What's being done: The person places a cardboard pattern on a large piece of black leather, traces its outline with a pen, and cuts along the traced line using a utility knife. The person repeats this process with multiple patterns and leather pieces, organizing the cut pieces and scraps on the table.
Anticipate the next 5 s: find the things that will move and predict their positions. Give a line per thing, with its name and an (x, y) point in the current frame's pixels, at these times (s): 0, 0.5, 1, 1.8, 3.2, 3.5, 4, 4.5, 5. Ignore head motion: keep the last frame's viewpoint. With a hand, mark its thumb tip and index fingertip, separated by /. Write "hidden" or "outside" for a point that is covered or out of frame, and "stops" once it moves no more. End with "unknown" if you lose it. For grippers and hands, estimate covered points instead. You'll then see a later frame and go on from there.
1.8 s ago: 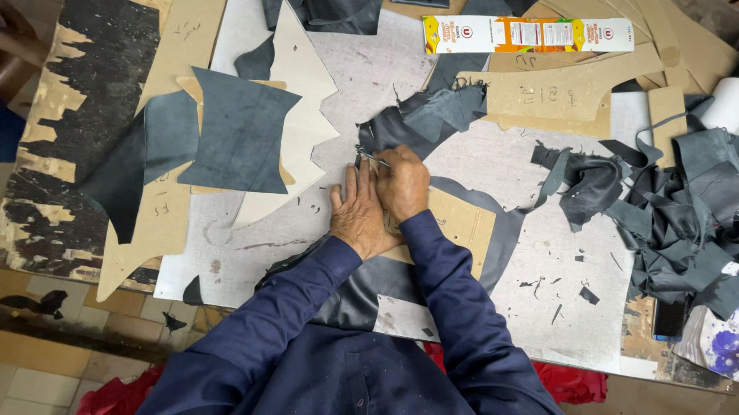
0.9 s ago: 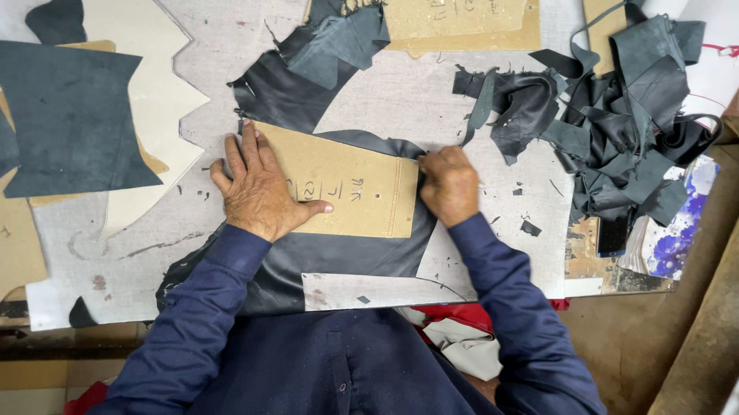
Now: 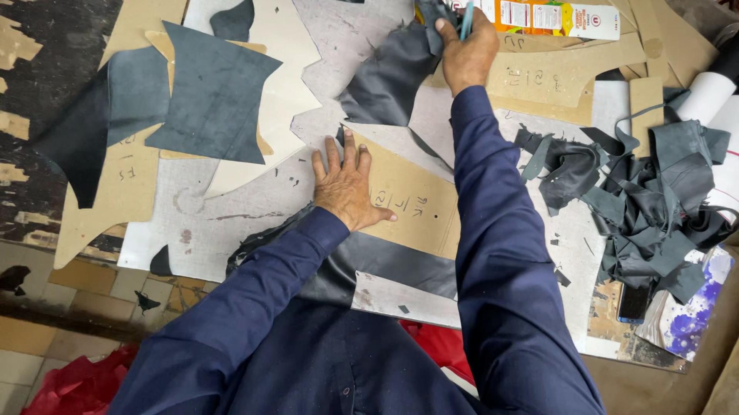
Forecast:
teal utility knife: (466, 21) (386, 190) hidden hidden (264, 282) (291, 256) (341, 251) (446, 272) (444, 270)
ragged black leather offcut with thin tail: (390, 78) (380, 104) stops
left hand: (394, 220)/(361, 145) (364, 143)/(363, 140) (363, 141)/(372, 139) (370, 147)/(368, 139) (360, 195)/(397, 174) (353, 208)/(396, 170) (352, 207)/(386, 165) (351, 206)/(373, 159) (350, 206)/(372, 159)
right hand: (435, 12)/outside (388, 199)/(388, 187) (351, 155)/(352, 132) (355, 188)/(359, 172) (303, 241)/(319, 230) (300, 242)/(318, 230) (338, 261)/(345, 244) (438, 262)/(452, 252) (441, 261)/(452, 252)

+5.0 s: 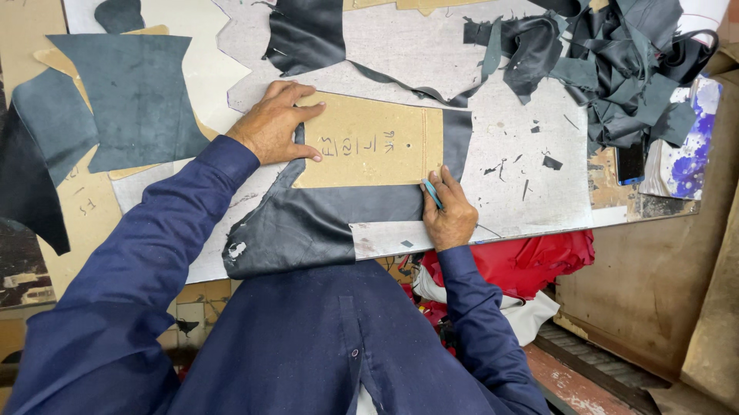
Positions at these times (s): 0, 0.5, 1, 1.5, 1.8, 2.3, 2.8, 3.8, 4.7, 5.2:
teal utility knife: (432, 193) (432, 193) (449, 184) hidden hidden hidden (446, 137) hidden (496, 145) (496, 145)
left hand: (317, 163)/(322, 107) (319, 166)/(325, 110) (310, 177)/(331, 106) (303, 176)/(350, 112) (310, 167)/(379, 120) (301, 171)/(372, 126) (431, 148)/(438, 134) (429, 147)/(440, 122) (336, 201)/(312, 156) (328, 185)/(310, 157)
right hand: (426, 185)/(434, 173) (428, 185)/(434, 174) (437, 182)/(444, 170) (328, 200)/(304, 191) (325, 203)/(304, 188) (484, 199)/(467, 185) (446, 146)/(456, 125) (442, 204)/(446, 185) (414, 154)/(448, 116) (425, 137)/(447, 113)

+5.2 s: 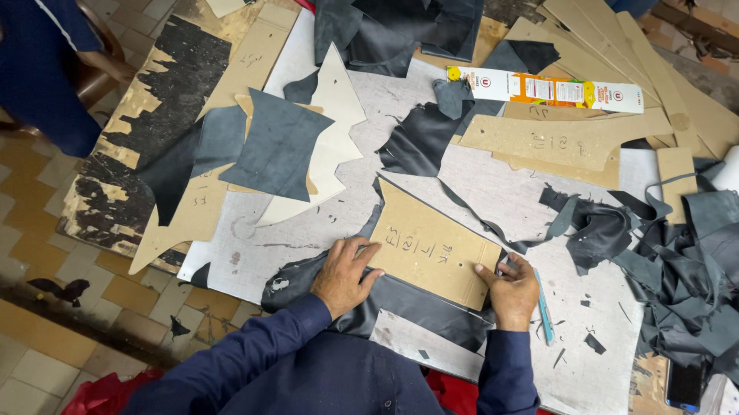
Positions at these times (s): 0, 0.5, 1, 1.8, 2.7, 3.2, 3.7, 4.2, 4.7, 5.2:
tapered cardboard pattern: (433, 246) (430, 247) (431, 247) (454, 253) (455, 254) (467, 260) (555, 186) (595, 126) (488, 67) hidden
tapered dark leather panel: hidden hidden hidden hidden hidden hidden (530, 195) (592, 139) (517, 80) (517, 80)
large black leather piece: (367, 305) (367, 305) (367, 305) (352, 311) (348, 310) (352, 309) (362, 305) (366, 297) (372, 291) (374, 302)
left hand: (380, 272)/(377, 243) (381, 273)/(376, 244) (381, 276)/(377, 246) (363, 269)/(364, 260) (370, 263)/(369, 261) (371, 275)/(371, 263) (372, 281)/(368, 271) (369, 262)/(361, 242) (399, 181)/(385, 145) (358, 279)/(351, 268)
right hand: (478, 268)/(506, 256) (479, 263)/(507, 255) (474, 260)/(506, 254) (508, 259)/(510, 245) (505, 260)/(506, 247) (521, 268)/(524, 247) (637, 196)/(630, 177) (709, 119)/(676, 106) (487, 191)/(495, 164) (429, 316)/(436, 310)

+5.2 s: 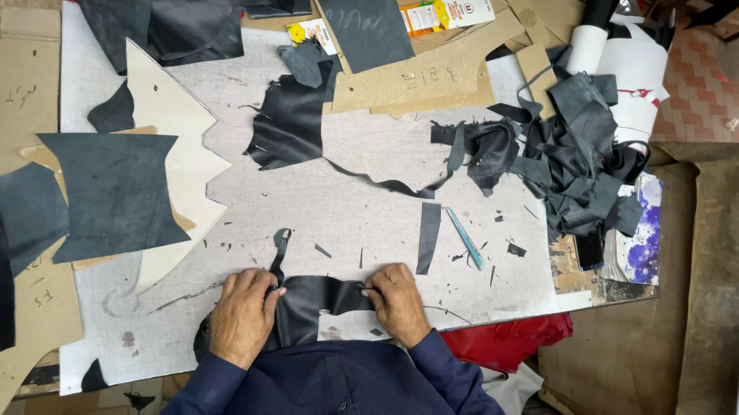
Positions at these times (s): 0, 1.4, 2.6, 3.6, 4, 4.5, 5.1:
large black leather piece: (303, 309) (346, 226) (362, 222) (360, 223) (365, 219) (367, 226) (378, 240)
left hand: (281, 290)/(270, 282) (267, 272)/(259, 255) (271, 228)/(263, 227) (279, 232)/(268, 232) (276, 232)/(268, 228) (279, 236)/(269, 231) (263, 231)/(265, 230)
right hand: (366, 291)/(370, 283) (408, 240)/(416, 239) (424, 294)/(427, 266) (419, 296)/(415, 290) (419, 284)/(416, 278) (419, 288)/(416, 290) (446, 289)/(437, 283)

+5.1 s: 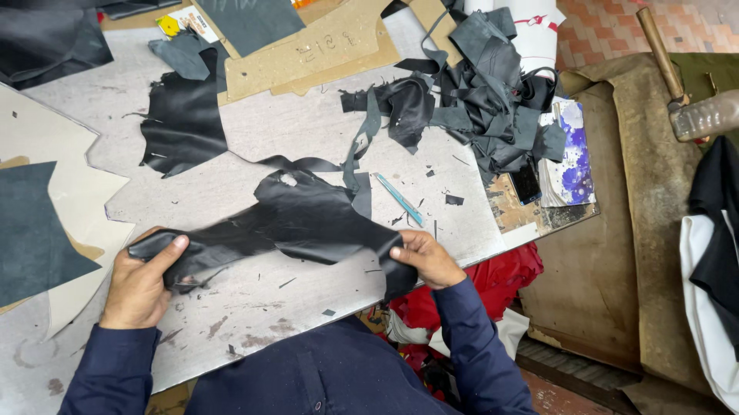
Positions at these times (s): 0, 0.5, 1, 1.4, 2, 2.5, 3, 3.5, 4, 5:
large black leather piece: (303, 219) (264, 182) (260, 225) (273, 222) (273, 224) (171, 328) (197, 292) (165, 287) stops
bunch of dark leather scraps: (494, 95) (494, 95) (494, 95) (494, 95) (494, 95) (494, 95) (494, 95) (494, 95) (484, 92) (452, 124)
left hand: (182, 239)/(185, 238) (104, 267)/(106, 284) (163, 304)/(131, 298) (248, 206)/(205, 172) (239, 190)/(224, 184) (54, 350)/(13, 329) (135, 307)/(96, 281) (273, 280)/(241, 237) (295, 282)/(265, 247) (405, 157)/(402, 129)
right hand: (390, 252)/(380, 249) (365, 217)/(353, 183) (369, 268)/(365, 227) (383, 282)/(388, 265) (394, 268)/(393, 263) (382, 230)/(382, 223) (285, 277)/(319, 211) (251, 294)/(258, 226) (457, 104)/(490, 26) (465, 155)/(477, 106)

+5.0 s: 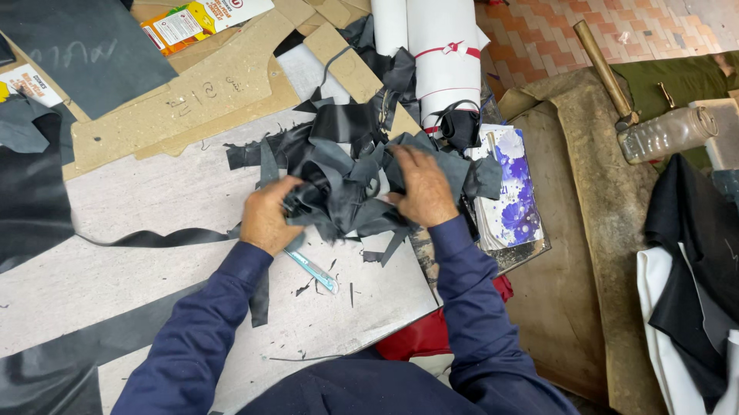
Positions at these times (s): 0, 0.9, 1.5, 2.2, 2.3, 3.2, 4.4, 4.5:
bunch of dark leather scraps: (352, 179) (323, 167) (327, 175) (332, 170) (331, 170) (329, 176) (327, 183) (327, 183)
crumpled black leather scrap: (390, 67) (390, 67) (390, 67) (390, 67) (390, 67) (389, 75) (342, 128) (342, 128)
left hand: (311, 213)/(303, 182) (297, 193)/(279, 156) (313, 209)/(297, 139) (309, 201)/(293, 168) (306, 199)/(294, 176) (308, 199)/(292, 182) (293, 204)/(280, 190) (289, 202)/(283, 184)
right hand: (384, 203)/(390, 149) (509, 154)/(491, 127) (414, 194)/(423, 167) (390, 185)/(399, 154) (426, 176)/(446, 146) (407, 71)/(412, 46) (367, 36)/(356, 25) (375, 22)/(365, 8)

